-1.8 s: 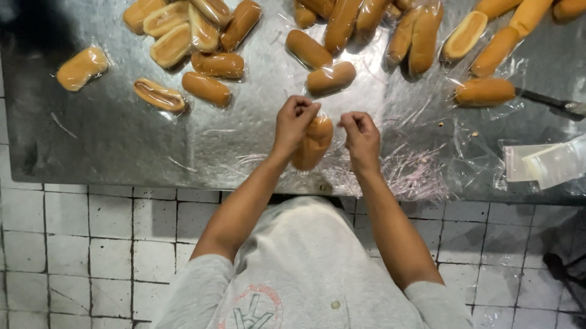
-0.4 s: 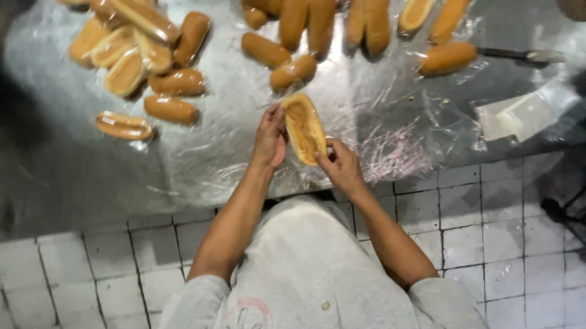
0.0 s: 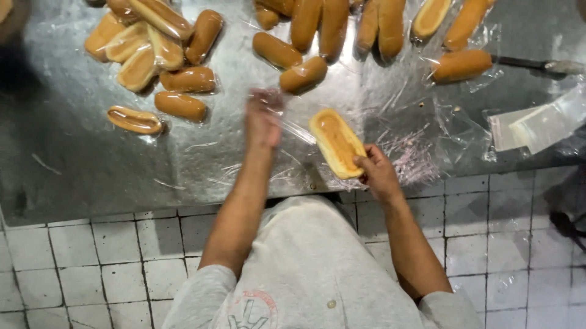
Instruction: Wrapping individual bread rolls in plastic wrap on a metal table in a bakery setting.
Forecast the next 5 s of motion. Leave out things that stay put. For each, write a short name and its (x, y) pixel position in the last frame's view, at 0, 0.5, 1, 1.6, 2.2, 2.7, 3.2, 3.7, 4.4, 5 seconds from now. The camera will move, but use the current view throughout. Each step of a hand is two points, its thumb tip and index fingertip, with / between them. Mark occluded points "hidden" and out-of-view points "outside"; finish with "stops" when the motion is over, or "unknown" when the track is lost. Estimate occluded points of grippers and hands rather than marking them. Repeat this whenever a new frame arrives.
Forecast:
clear plastic bag: (286, 119) (202, 226) hidden hidden hidden hidden hidden hidden hidden hidden
bread roll in clear bag: (303, 75) (303, 75) (289, 92) (303, 165) (312, 149) (262, 155) (316, 150) (303, 124) hidden hidden
bread roll in clear bag: (333, 27) (333, 27) (333, 27) (333, 27) (333, 27) (333, 27) (333, 27) (333, 27) (302, 87) (276, 164)
left hand: (254, 92)/(261, 96) (216, 211)/(207, 221) (266, 154)/(254, 146) (308, 168)/(316, 130) (304, 149)/(300, 142) (311, 165)/(308, 161) (303, 128)/(298, 127) (287, 136)/(283, 135) (264, 121)/(259, 113) (299, 163)/(297, 128)
right hand: (356, 159)/(359, 154) (409, 96)/(404, 96) (295, 110)/(308, 99) (317, 140)/(318, 129) (338, 141)/(337, 136) (310, 172)/(313, 167) (393, 147)/(394, 126) (313, 138)/(318, 135) (304, 111)/(316, 109) (316, 136)/(316, 127)

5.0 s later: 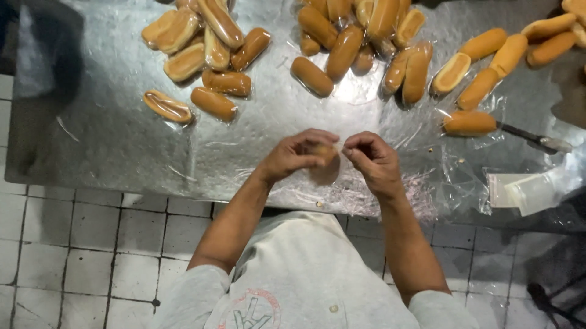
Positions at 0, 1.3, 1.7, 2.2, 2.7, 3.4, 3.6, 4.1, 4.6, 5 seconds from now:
bread roll in clear bag: (323, 161) (329, 167) (328, 179) (320, 170) (332, 157) (220, 39) stops
bread roll in clear bag: (417, 73) (417, 73) (417, 73) (417, 73) (417, 73) (401, 77) (329, 124) (337, 143) (332, 150) (328, 149)
left hand: (327, 171)/(333, 140) (333, 176)/(334, 175) (329, 175)/(329, 169) (329, 124)/(325, 127) (323, 179)/(322, 164) (305, 142)/(297, 134) (339, 125)/(327, 116) (333, 141)/(333, 128) (326, 147)/(327, 146) (328, 155)/(326, 150)
right hand: (346, 151)/(348, 144) (327, 179)/(331, 175) (344, 184)/(347, 181) (349, 141)/(350, 142) (339, 173)/(340, 175) (381, 104)/(395, 107) (334, 148)/(353, 129) (348, 145)/(353, 138) (345, 160)/(348, 157) (325, 163)/(334, 163)

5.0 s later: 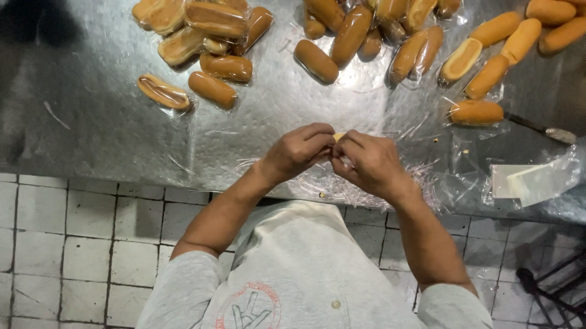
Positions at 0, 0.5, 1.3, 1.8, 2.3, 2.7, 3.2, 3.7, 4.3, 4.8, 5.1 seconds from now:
bread roll in clear bag: (337, 141) (330, 142) (269, 80) outside hidden hidden hidden hidden hidden hidden hidden
bread roll in clear bag: (407, 57) (407, 57) (407, 57) (334, 117) (338, 152) (321, 167) (335, 169) (329, 171) (350, 156) (358, 145) (359, 143)
left hand: (336, 147)/(334, 141) (339, 107)/(334, 109) (250, 87)/(243, 87) (327, 114)/(317, 109) (337, 154)/(340, 128) (315, 165)/(315, 160) (324, 167)/(325, 164) (330, 174)/(332, 166) (339, 158)/(336, 157) (347, 147)/(344, 143) (362, 116)/(355, 115)
right hand: (332, 155)/(342, 155) (358, 128)/(358, 126) (379, 82)/(385, 90) (350, 126)/(348, 123) (356, 149)/(359, 142) (351, 164)/(348, 161) (361, 170)/(360, 166) (326, 181)/(331, 179) (354, 164)/(355, 161) (409, 159)/(409, 160) (379, 148)/(382, 126)

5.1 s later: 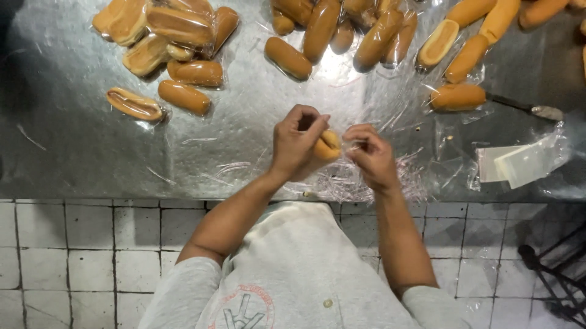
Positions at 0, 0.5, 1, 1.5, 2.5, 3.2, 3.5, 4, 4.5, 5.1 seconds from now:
bread roll in clear bag: (322, 149) (320, 133) (177, 1) hidden hidden hidden hidden hidden hidden hidden
bread roll in clear bag: (377, 40) (377, 40) (382, 40) (301, 134) (265, 178) (269, 171) (274, 159) (287, 175) (307, 122) (292, 131)
left hand: (328, 118)/(322, 118) (302, 157)/(303, 144) (222, 115)/(209, 112) (308, 147)/(306, 121) (288, 158)/(287, 154) (285, 158)/(288, 155) (292, 156)/(293, 157) (299, 145)/(295, 142) (303, 112)/(300, 113) (288, 114)/(288, 116)
right hand: (350, 149)/(353, 126) (322, 155)/(324, 155) (355, 57)/(371, 64) (326, 119)/(333, 98) (325, 154)/(324, 151) (302, 158)/(297, 145) (301, 166)/(304, 161) (411, 146)/(411, 151) (332, 124)/(334, 121) (315, 129)/(315, 126)

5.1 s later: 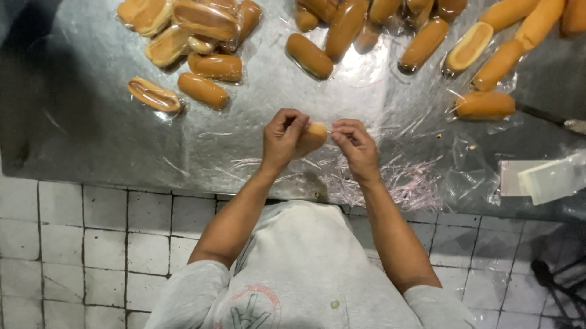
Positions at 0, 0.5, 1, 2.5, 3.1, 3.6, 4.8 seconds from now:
bread roll in clear bag: (310, 138) (323, 144) (176, 16) hidden hidden hidden hidden
bread roll in clear bag: (424, 46) (424, 46) (424, 46) (346, 164) (337, 170) (327, 154) (321, 167)
left hand: (305, 116)/(304, 118) (312, 164)/(308, 151) (180, 94)/(197, 92) (335, 173)/(339, 159) (322, 169)/(320, 162) (326, 167)/(327, 167) (321, 171)/(320, 164)
right hand: (331, 133)/(332, 129) (327, 160)/(330, 158) (424, 249)/(426, 250) (354, 179)/(354, 175) (351, 180)/(348, 175) (324, 176)/(330, 171) (339, 178)/(343, 177)

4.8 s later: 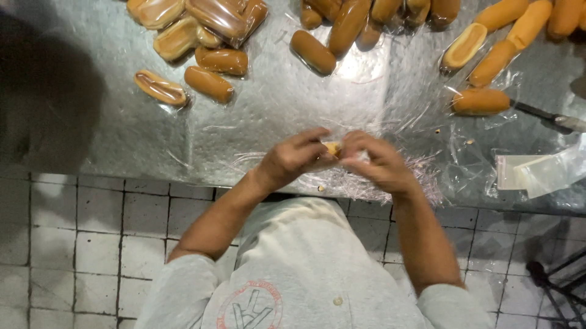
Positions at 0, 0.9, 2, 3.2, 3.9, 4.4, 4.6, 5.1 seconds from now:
bread roll in clear bag: (328, 154) (337, 121) hidden hidden hidden hidden hidden hidden
bread roll in clear bag: (313, 52) (313, 52) (313, 53) (318, 141) (310, 133) (316, 150) (311, 151) (319, 139)
left hand: (330, 153)/(329, 147) (334, 74)/(333, 79) (289, 126)/(289, 126) (320, 146)/(317, 145) (309, 143)/(309, 141) (307, 124)/(306, 123) (319, 111)/(319, 112) (305, 153)/(302, 136)
right hand: (347, 160)/(351, 160) (367, 91)/(369, 94) (319, 77)/(327, 57) (335, 161)/(336, 156) (312, 148)/(315, 144) (417, 141)/(419, 138) (346, 138)/(347, 122) (324, 148)/(325, 151)

